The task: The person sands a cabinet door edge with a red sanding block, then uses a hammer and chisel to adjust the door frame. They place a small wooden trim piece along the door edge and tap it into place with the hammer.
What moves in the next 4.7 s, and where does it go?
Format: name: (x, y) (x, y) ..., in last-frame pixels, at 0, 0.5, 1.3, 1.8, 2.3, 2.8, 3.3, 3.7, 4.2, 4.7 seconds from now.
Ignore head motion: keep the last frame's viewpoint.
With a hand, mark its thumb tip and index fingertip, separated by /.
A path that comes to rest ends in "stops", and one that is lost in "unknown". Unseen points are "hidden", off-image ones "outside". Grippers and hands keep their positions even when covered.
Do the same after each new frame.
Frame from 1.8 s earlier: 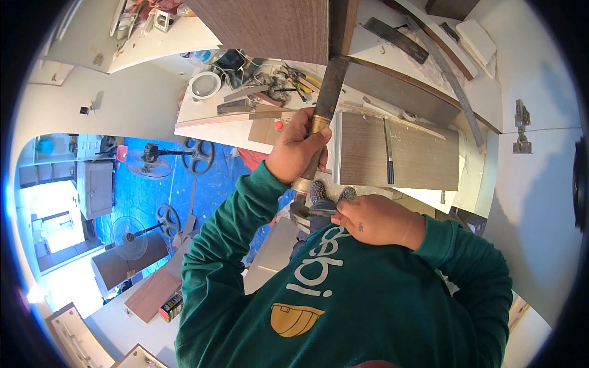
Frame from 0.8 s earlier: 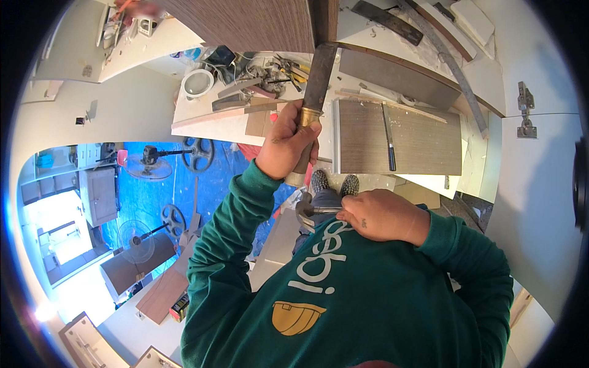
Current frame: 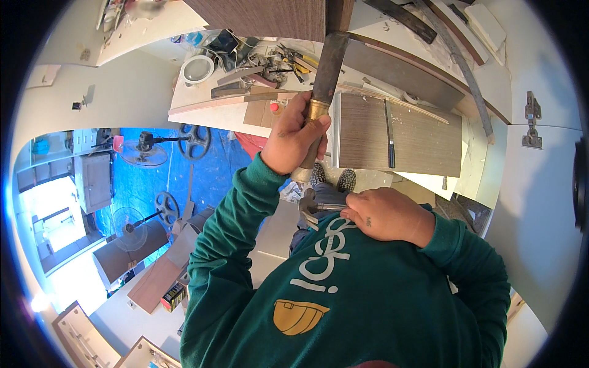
claw hammer: (347, 208) (347, 205) (349, 208) (349, 205) (348, 202) (349, 200) (353, 199) (355, 198) (359, 204) (345, 207)

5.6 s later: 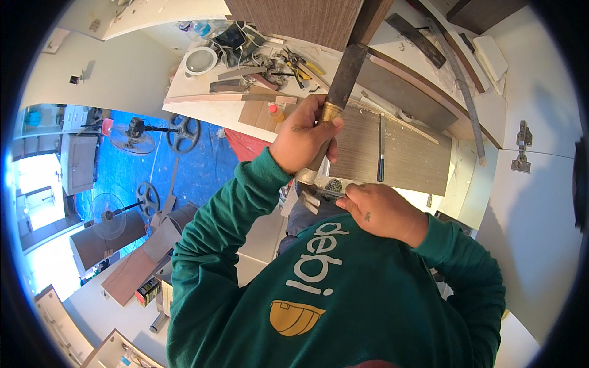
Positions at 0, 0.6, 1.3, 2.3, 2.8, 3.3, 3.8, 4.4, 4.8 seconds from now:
claw hammer: (348, 197) (341, 217) (341, 210) (336, 226) (339, 199) (335, 220) (345, 198) (338, 226) (341, 225)
right hand: (341, 204)/(354, 203) (340, 222)/(353, 220) (339, 217)/(351, 216) (333, 233)/(345, 228) (331, 206)/(347, 206) (332, 224)/(349, 223) (338, 205)/(349, 204) (332, 230)/(347, 227) (336, 232)/(353, 229)

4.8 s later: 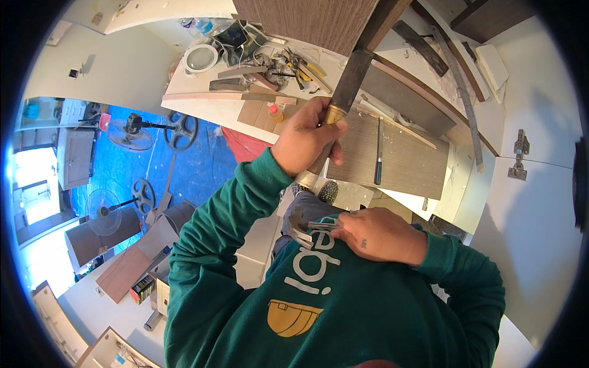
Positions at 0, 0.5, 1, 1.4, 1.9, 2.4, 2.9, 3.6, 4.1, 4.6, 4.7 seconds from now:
wide chisel with wooden handle: (334, 115) (335, 115) (332, 114) (335, 115) (336, 115) (336, 115) (319, 134) (369, 144) (400, 167) (401, 193) (400, 193)
claw hammer: (341, 227) (340, 207) (342, 211) (349, 210) (348, 209) (350, 214) (379, 225) (406, 182) (423, 196) (421, 212) (420, 212)
small wood offcut: hidden hidden hidden hidden hidden hidden hidden hidden hidden (361, 53) (356, 63)
left hand: (342, 126)/(342, 112) (342, 125)/(342, 111) (341, 124)/(341, 111) (343, 125)/(344, 110) (344, 125)/(344, 111) (346, 126)/(345, 111) (326, 149)/(325, 133) (378, 152)/(376, 141) (363, 69)/(358, 62) (366, 51)/(364, 58) (358, 64)/(359, 71)
right hand: (336, 235)/(352, 231) (335, 214)/(348, 215) (339, 216)/(354, 216) (341, 222)/(356, 221) (341, 214)/(355, 215) (343, 222)/(361, 221) (372, 232)/(387, 229) (391, 180)/(385, 161) (408, 197)/(407, 177) (408, 214)/(409, 198) (407, 214)/(408, 198)

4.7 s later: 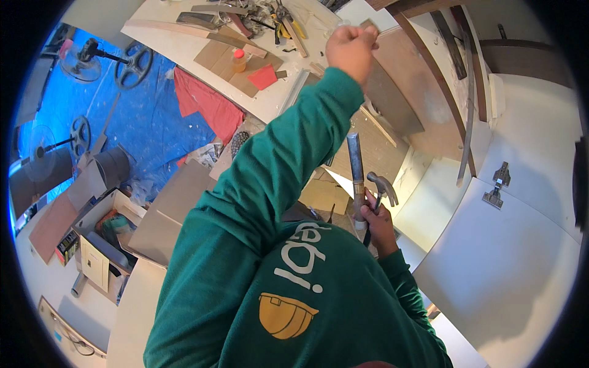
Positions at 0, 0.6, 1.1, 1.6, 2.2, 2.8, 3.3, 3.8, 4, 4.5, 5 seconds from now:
wide chisel with wooden handle: (358, 182) (349, 198) (345, 212) (341, 214) (346, 221) (338, 189) (341, 178) (339, 174) (342, 174) (340, 170) (331, 183)
claw hammer: (376, 208) (370, 214) (364, 229) (360, 228) (360, 223) (358, 208) (355, 199) (346, 198) (348, 196) (342, 192) (342, 199)
small wood offcut: (370, 28) (189, 110) hidden hidden hidden hidden hidden hidden hidden hidden hidden
left hand: (373, 29)/(369, 36) (188, 111)/(196, 114) (179, 137)/(180, 140) (293, 75)/(294, 66) (406, 13)/(407, 19) (389, 48)/(387, 60) (320, 257)/(326, 248) unknown
right hand: (362, 207)/(365, 190) (356, 219)/(357, 203) (351, 230)/(352, 219) (348, 232)/(349, 221) (349, 227)/(347, 225) (347, 217)/(345, 210) (346, 206)/(344, 201) (340, 197)/(337, 203) (340, 201)/(340, 201) (333, 198)/(334, 200) (335, 210)/(334, 204)

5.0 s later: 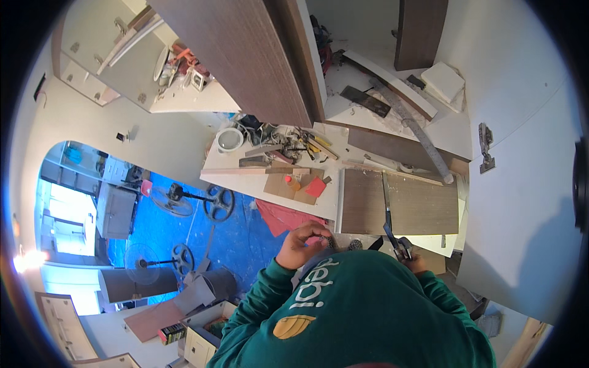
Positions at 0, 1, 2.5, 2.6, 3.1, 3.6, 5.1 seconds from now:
wide chisel with wooden handle: (393, 242) (405, 252) (412, 251) (411, 252) (401, 241) (380, 225) (361, 190)
claw hammer: (407, 251) (419, 258) (428, 252) (427, 252) (417, 246) (397, 238) (380, 208)
left hand: (324, 244)/(328, 238) (352, 135)/(321, 118) (343, 137)/(323, 119) (344, 138)/(325, 120) (340, 266)/(342, 261) (327, 270)/(327, 271) (254, 174)/(242, 173)
right hand: (403, 262)/(403, 259) (414, 268)/(412, 263) (425, 264)/(424, 256) (424, 264)/(424, 255) (413, 257)/(413, 249) (393, 246)/(394, 244) (373, 207)/(380, 198)

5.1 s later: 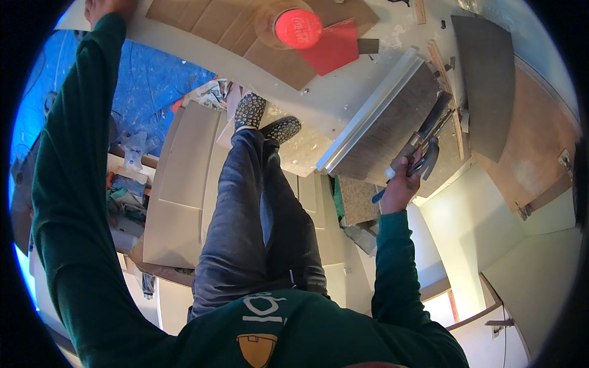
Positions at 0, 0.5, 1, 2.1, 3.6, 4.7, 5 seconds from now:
wide chisel with wooden handle: (419, 136) (422, 111) (419, 116) (416, 111) stops
claw hammer: (412, 171) (416, 148) (409, 142) (450, 170) (296, 213) (280, 226) (286, 223)
right hand: (404, 159)/(420, 148) (406, 144)/(418, 133) (401, 141)/(410, 132) (436, 155)/(448, 143) (289, 212)/(295, 207) (276, 224)/(282, 218) (278, 221)/(283, 215)

